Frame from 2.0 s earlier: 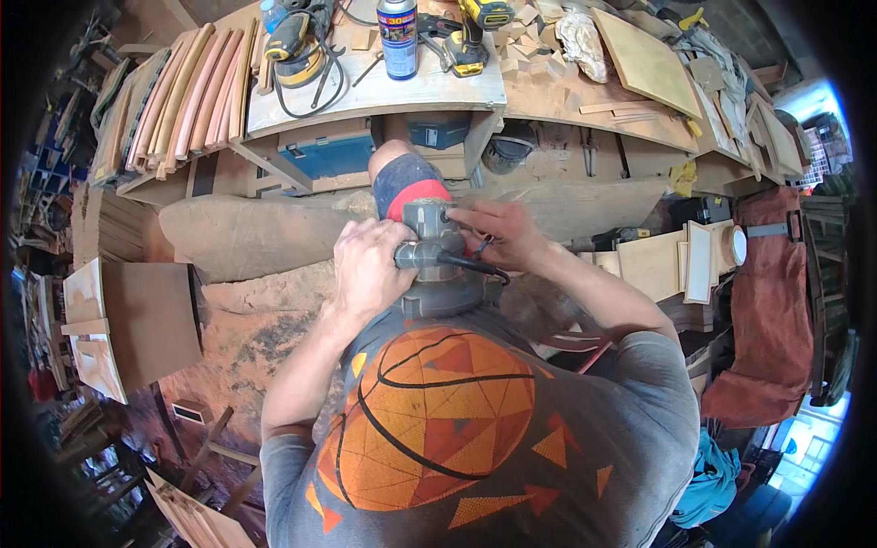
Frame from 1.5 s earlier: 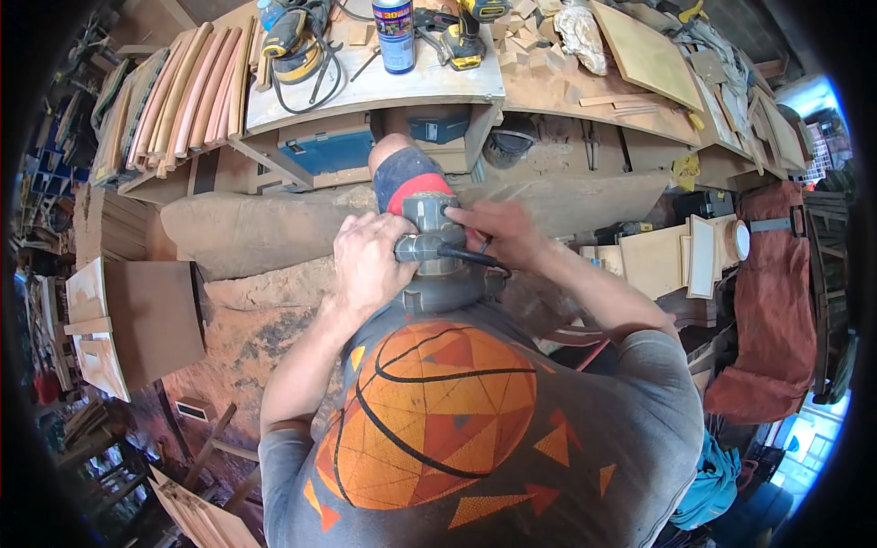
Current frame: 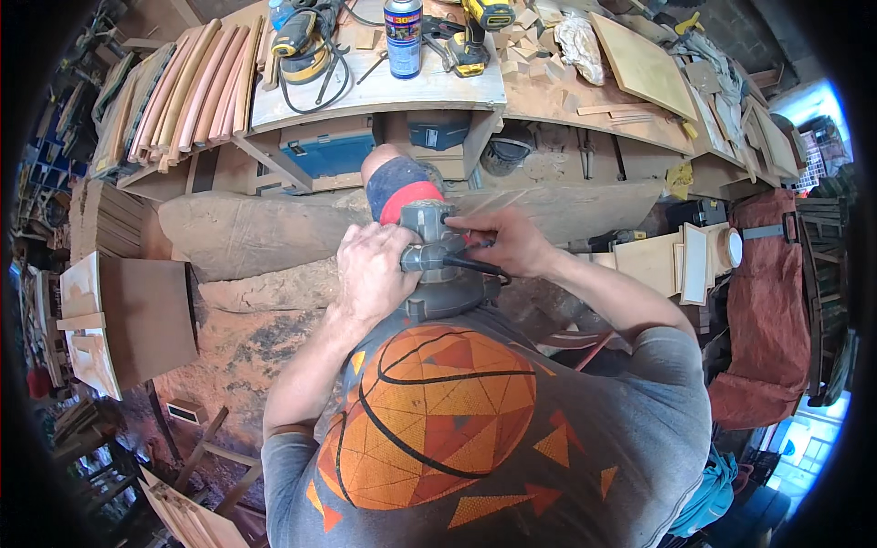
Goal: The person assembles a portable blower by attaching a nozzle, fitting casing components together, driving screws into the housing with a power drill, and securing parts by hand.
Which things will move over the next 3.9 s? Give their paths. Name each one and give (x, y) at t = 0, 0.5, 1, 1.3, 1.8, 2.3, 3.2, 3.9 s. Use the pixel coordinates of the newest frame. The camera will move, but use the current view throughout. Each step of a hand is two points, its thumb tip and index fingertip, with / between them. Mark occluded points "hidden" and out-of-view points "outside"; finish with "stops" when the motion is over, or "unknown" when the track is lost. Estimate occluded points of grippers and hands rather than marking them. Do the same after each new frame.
small black screwdriver tool: (480, 242) (482, 246) (483, 232) (477, 224) (466, 210) (467, 195) (475, 203) (470, 215)
left hand: (412, 262)/(413, 245) (412, 263)/(414, 246) (416, 258)/(419, 240) (422, 264)/(428, 244) (427, 264)/(429, 237) (425, 271)/(430, 247) (436, 281)/(443, 256) (444, 282)/(450, 258)
right hand: (474, 253)/(451, 228) (487, 234)/(456, 219) (475, 227)/(456, 209) (470, 214)/(459, 209) (450, 217)/(459, 210) (446, 212)/(451, 201) (448, 229)/(464, 230) (467, 230)/(463, 216)

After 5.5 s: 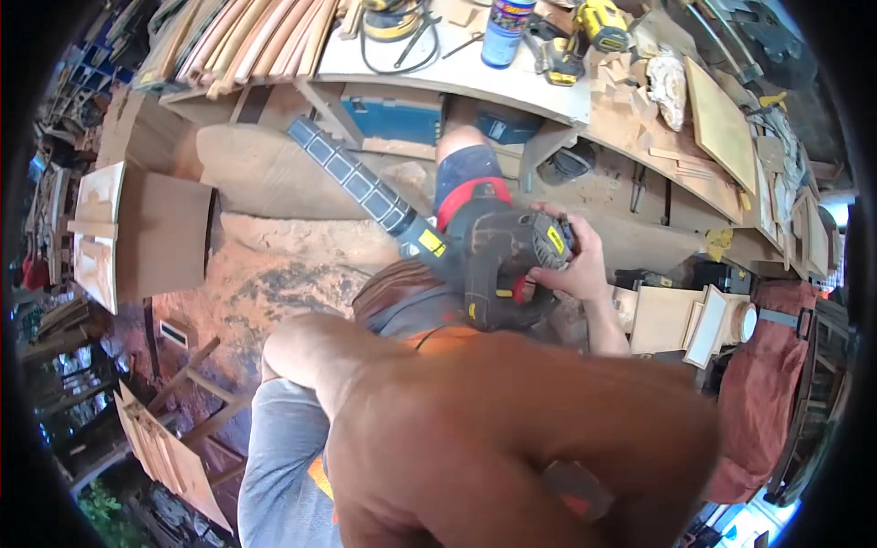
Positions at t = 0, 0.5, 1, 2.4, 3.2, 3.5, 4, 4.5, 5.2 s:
grey portable blower with black nozzle: (486, 253) (480, 253) (485, 250) (448, 202) (479, 202) (496, 214) (501, 231) (488, 241) (444, 227)
right hand: (532, 276)/(543, 210) (523, 274)/(534, 208) (521, 272)/(533, 209) (603, 121)/(604, 117) (524, 207)/(520, 193) (550, 220)/(545, 201) (560, 260)/(564, 227) (566, 270)/(551, 233) (580, 33)/(597, 34)

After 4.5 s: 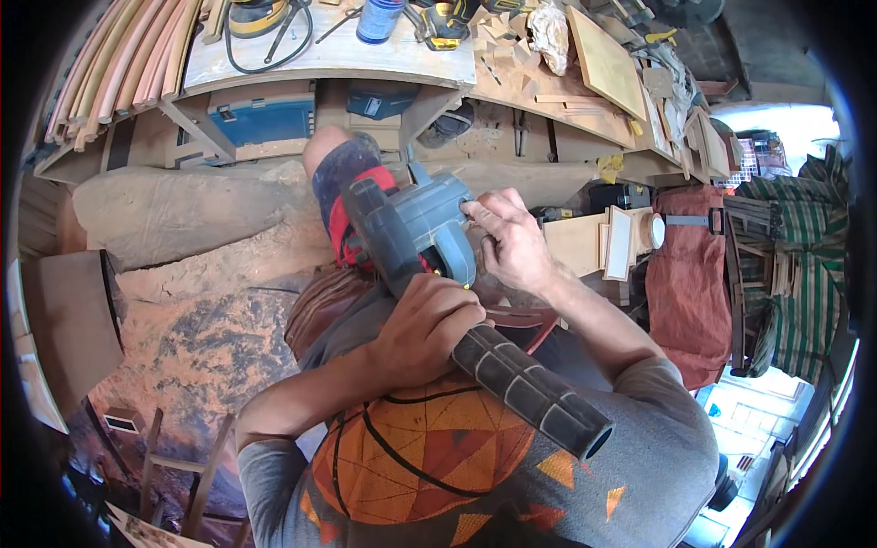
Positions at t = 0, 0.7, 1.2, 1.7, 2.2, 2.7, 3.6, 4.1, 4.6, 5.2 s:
grey portable blower with black nozzle: (414, 237) (368, 239) (369, 227) (411, 236) (413, 244) (413, 245) (415, 242) (406, 239) (404, 237) (400, 230)
yellow DeWalt cordless drill: (463, 14) outside (612, 49) (623, 253) (598, 275) (597, 272) (601, 257) (601, 253) (596, 250) (590, 228)
left hand: (488, 330)/(483, 311) (417, 290)/(388, 274) (434, 303)/(419, 291) (461, 328)/(457, 309) (475, 340)/(471, 321) (479, 340)/(475, 323) (486, 348)/(491, 321) (491, 339)/(485, 316) (486, 340)/(486, 314) (488, 330)/(488, 310)
right hand: (491, 236)/(467, 205) outside (572, 46)/(578, 40) (595, 279)/(598, 251) (592, 308)/(590, 259) (593, 300)/(588, 236) (572, 290)/(577, 262) (570, 289)/(576, 259) (568, 285)/(573, 264) (567, 269)/(560, 258)

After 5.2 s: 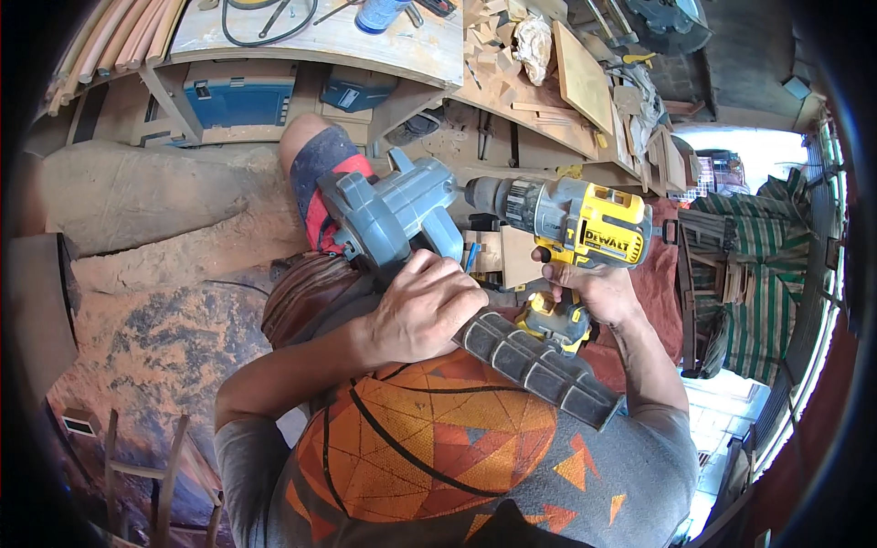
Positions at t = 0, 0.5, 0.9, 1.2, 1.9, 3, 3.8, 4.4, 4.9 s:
grey portable blower with black nozzle: (393, 223) (396, 219) (405, 214) (390, 217) (340, 213) (384, 215) (369, 211) (378, 221) (377, 224)
yellow DeWalt cordless drill: (585, 230) (587, 227) (598, 216) (568, 106) (484, 7) (495, 11) stops
left hand: (475, 325)/(480, 304) (474, 320)/(482, 298) (476, 318)/(482, 291) (445, 314)/(441, 287) (359, 289)/(331, 278) (411, 279)/(399, 265) (399, 262)/(381, 250) (457, 294)/(447, 259) (435, 298)/(422, 266)
right hand: (549, 268)/(541, 258) (560, 271)/(551, 248) (568, 253)/(567, 228) (522, 110)/(523, 105) (455, 5)/(469, 5) (413, 189)/(407, 164) (387, 175)/(384, 151) (417, 198)/(424, 175) (429, 186)/(415, 179)

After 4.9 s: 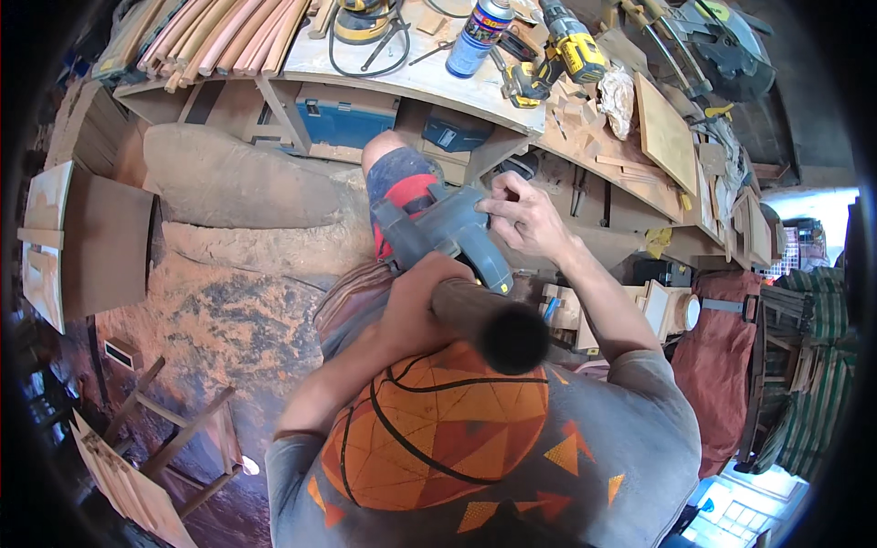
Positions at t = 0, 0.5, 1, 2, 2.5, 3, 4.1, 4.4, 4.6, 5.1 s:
grey portable blower with black nozzle: (438, 237) (432, 235) (419, 242) (421, 237) (416, 247) (422, 250) (419, 263) (427, 262) (434, 267) (433, 270)
left hand: (479, 315)/(471, 281) (450, 297)/(436, 265) (412, 284)/(384, 254) (420, 290)/(401, 254) (360, 265)/(376, 227) (405, 221)/(428, 199) (413, 233)/(418, 208) (419, 238)/(430, 214) (421, 234)/(434, 214) (426, 238)/(438, 216)
right hand: (497, 217)/(484, 208) (454, 193)/(471, 191) (432, 195)/(427, 186) (451, 189)/(432, 186) (453, 283)/(450, 224) (458, 292)/(449, 234) (452, 307)/(441, 246) (457, 306)/(449, 247) (461, 307)/(454, 249) (463, 311)/(456, 255)

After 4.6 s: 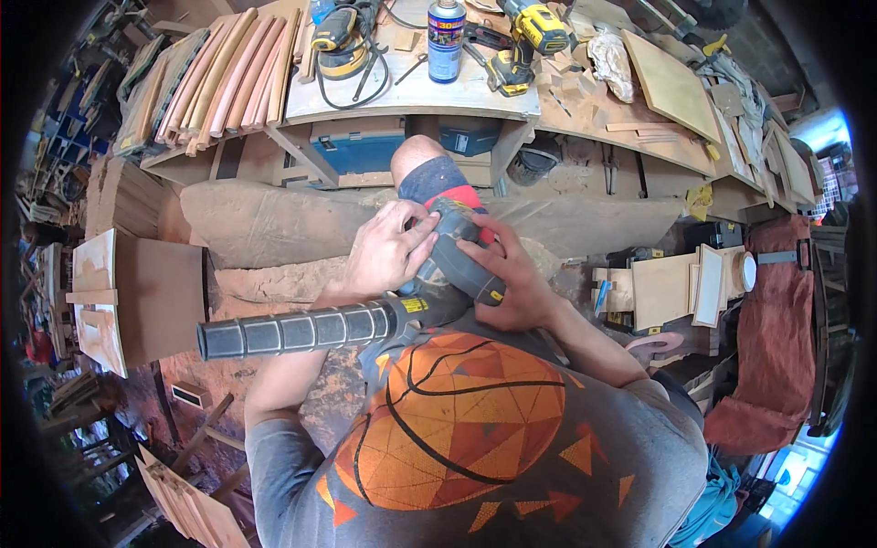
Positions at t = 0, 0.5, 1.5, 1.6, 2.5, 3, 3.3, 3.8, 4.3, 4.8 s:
grey portable blower with black nozzle: (445, 266) (445, 268) (449, 255) (449, 255) (437, 275) (430, 263) (427, 257) (438, 268) (427, 266) (427, 264)
left hand: (428, 237)/(435, 216) (433, 240)/(438, 217) (433, 232)/(438, 210) (433, 230)/(437, 209) (428, 240)/(435, 208) (405, 230)/(431, 206) (416, 230)/(438, 204) (447, 234)/(448, 220) (418, 221)/(424, 212) (424, 222)/(419, 215)
right hand: (481, 300)/(458, 245) (484, 304)/(461, 250) (488, 291)/(464, 235) (487, 291)/(463, 235) (479, 283)/(448, 230) (484, 277)/(454, 228) (484, 279)/(455, 225) (485, 281)/(460, 227) (485, 284)/(455, 234) (485, 280)/(454, 229)

